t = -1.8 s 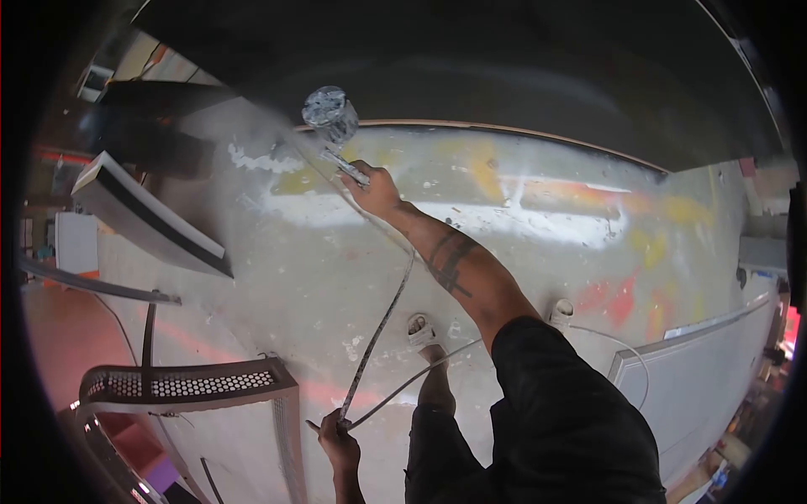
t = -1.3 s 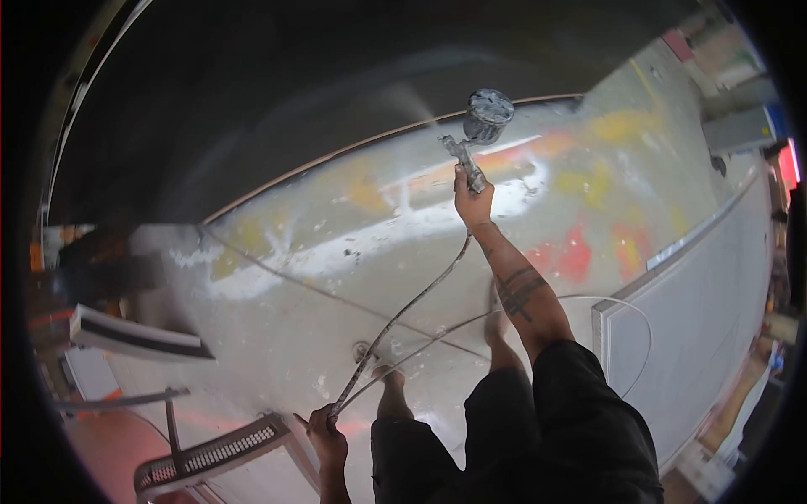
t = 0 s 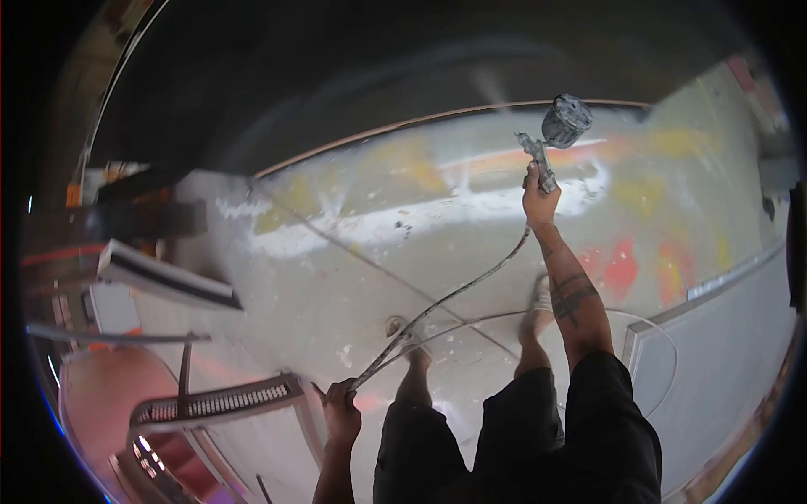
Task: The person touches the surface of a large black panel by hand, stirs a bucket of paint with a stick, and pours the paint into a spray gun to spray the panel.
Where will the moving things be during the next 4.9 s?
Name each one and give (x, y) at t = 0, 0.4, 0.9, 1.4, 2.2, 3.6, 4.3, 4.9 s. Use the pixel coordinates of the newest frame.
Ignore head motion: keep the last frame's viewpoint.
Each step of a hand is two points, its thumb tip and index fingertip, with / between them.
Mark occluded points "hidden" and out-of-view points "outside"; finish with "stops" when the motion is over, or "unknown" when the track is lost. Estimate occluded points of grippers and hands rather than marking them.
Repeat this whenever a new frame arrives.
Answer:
paint spray gun with cup: (550, 142) (318, 161) (244, 203) (512, 136) (713, 154) (264, 203) (625, 143) (702, 167)
long air hose: (431, 307) (307, 332) (296, 330) (423, 291) (611, 221) (301, 324) (533, 255) (606, 224)
left hand: (349, 394)/(355, 384) (299, 413)/(300, 404) (297, 414)/(297, 403) (351, 385)/(356, 374) (536, 324)/(539, 309) (303, 407)/(303, 396) (437, 365)/(447, 349) (529, 327)/(534, 311)
right hand: (532, 166)/(526, 176) (318, 191)/(322, 195) (256, 227)/(262, 220) (494, 162)/(495, 165) (701, 152)/(691, 159) (272, 226)/(277, 219) (609, 155)/(603, 162) (688, 166)/(678, 172)

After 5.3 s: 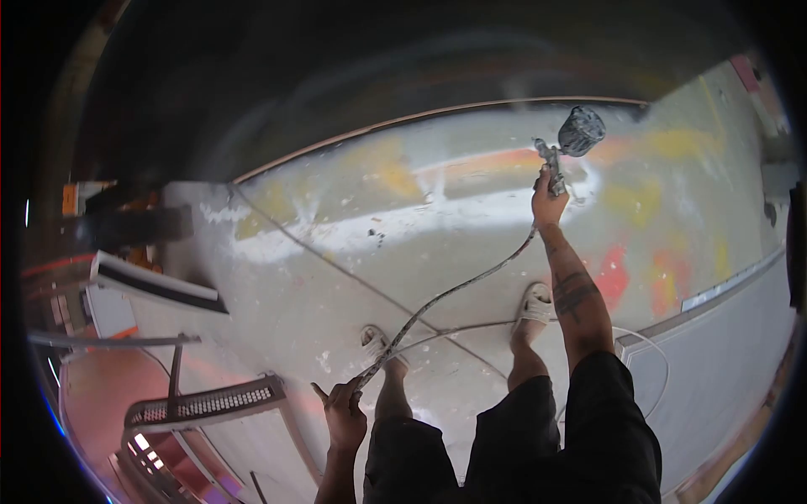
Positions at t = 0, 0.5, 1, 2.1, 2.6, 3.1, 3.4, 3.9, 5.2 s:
paint spray gun with cup: (564, 151) (289, 190) (245, 216) (708, 185) (587, 152) (335, 177) (249, 208) (303, 188) (710, 180)
long air hose: (438, 299) (281, 338) (276, 343) (600, 248) (468, 283) (302, 330) (263, 343) (296, 326) (630, 207)
left hand: (353, 396)/(361, 381) (276, 421)/(277, 410) (274, 416)/(275, 408) (493, 363)/(499, 349) (382, 391)/(390, 375) (287, 415)/(288, 404) (276, 417)/(277, 409) (288, 407)/(290, 397) (516, 325)/(521, 308)
right hand: (544, 168)/(538, 179) (289, 218)/(294, 215) (252, 239)/(258, 233) (694, 179)/(682, 188) (569, 163)/(562, 173) (331, 201)/(334, 204) (252, 231)/(257, 225) (302, 211)/(308, 207) (700, 177)/(690, 174)

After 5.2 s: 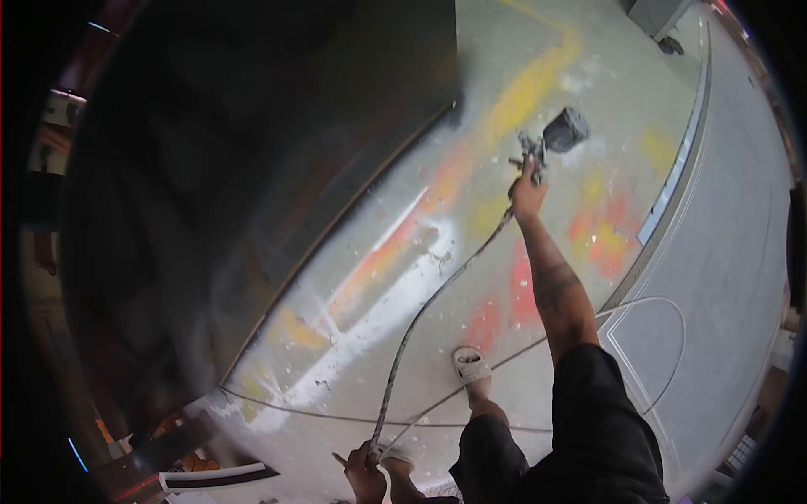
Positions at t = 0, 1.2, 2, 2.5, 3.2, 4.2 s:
paint spray gun with cup: (547, 144) hidden outside hidden (681, 495) hidden
long air hose: (417, 318) (413, 350) (418, 355) (409, 401) outside outside
left hand: (369, 460)/(370, 445) (345, 498)/(346, 483) (346, 500)/(346, 484) (345, 503)/(343, 486) outside outside
right hand: (528, 158)/(518, 161) outside outside/(604, 4) outside outside/(650, 478) unknown

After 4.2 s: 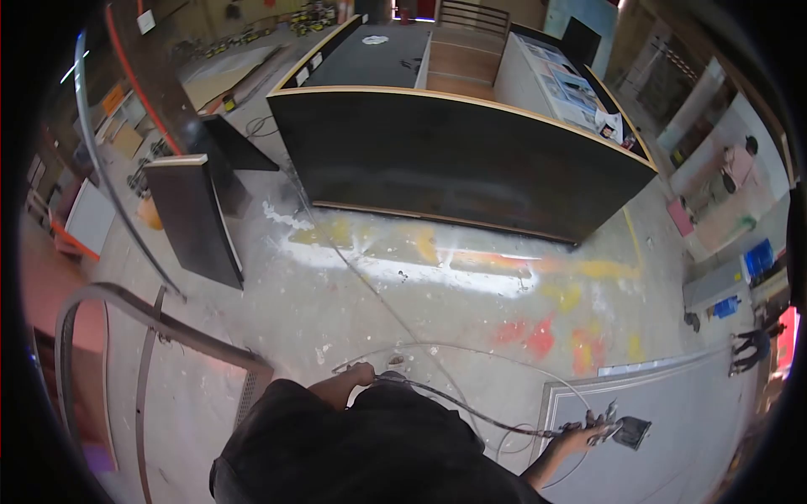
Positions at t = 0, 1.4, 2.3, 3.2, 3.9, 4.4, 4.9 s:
paint spray gun with cup: (615, 430) outside outside outside outside outside outside
long air hose: (460, 404) (398, 392) (402, 490) outside outside outside outside
left hand: (374, 382)/(372, 380) (312, 443)/(316, 441) outside outside outside stops
right hand: (606, 425)/(602, 416) outside outside outside outside outside outside

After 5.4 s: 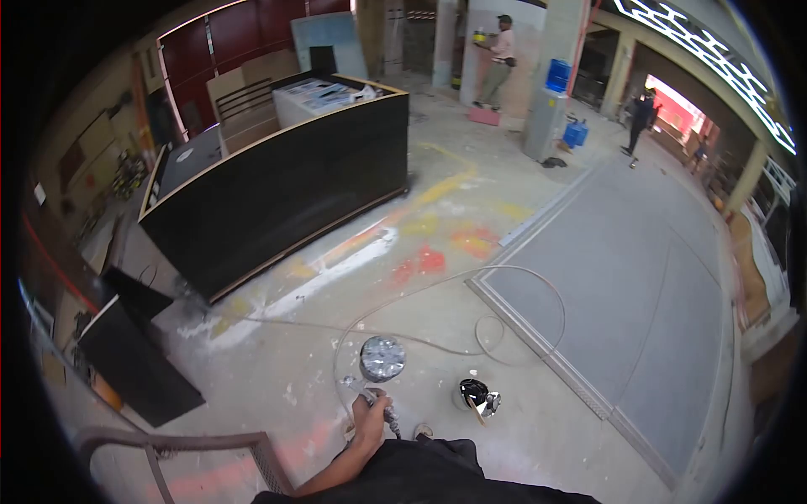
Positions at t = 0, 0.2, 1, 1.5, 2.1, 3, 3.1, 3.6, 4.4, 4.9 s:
long air hose: (353, 324) (346, 325) (310, 353) (310, 346) (407, 310) (349, 329) (349, 329) (345, 332) (334, 333) (338, 331)
left hand: (387, 398)/(382, 394) (390, 402)/(386, 398) (389, 402)/(387, 402) (393, 403)/(391, 403) (389, 405)/(385, 400) (401, 405)/(396, 402) stops
right hand: (470, 432)/(475, 441) (463, 435)/(468, 442) (461, 424)/(466, 427) (471, 431)/(474, 433) (478, 461)/(470, 454) (468, 462)/(468, 464) (472, 458)/(470, 459) stops

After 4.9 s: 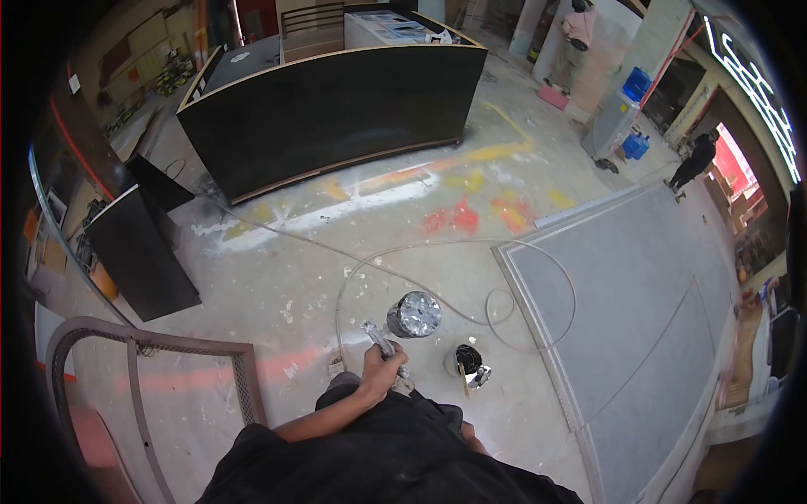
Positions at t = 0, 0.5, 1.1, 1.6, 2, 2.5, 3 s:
paint spray gun with cup: (398, 330) (391, 336) (392, 333) (383, 331) (376, 327) (365, 309) (344, 309)
long air hose: (366, 261) (420, 261) (444, 262) (449, 258) (432, 253) (404, 229) (392, 226)
left hand: (405, 356)/(400, 352) (395, 355)/(392, 350) (397, 352)/(394, 350) (391, 351)/(388, 350) (383, 351)/(379, 346) (371, 337)/(374, 322) (350, 341)/(357, 328)
right hand: (447, 430)/(449, 427) (446, 425)/(445, 423) (440, 425)/(438, 423) (451, 408)/(449, 408) (468, 341)/(469, 332) (356, 306)/(374, 277) (329, 307)/(349, 280)

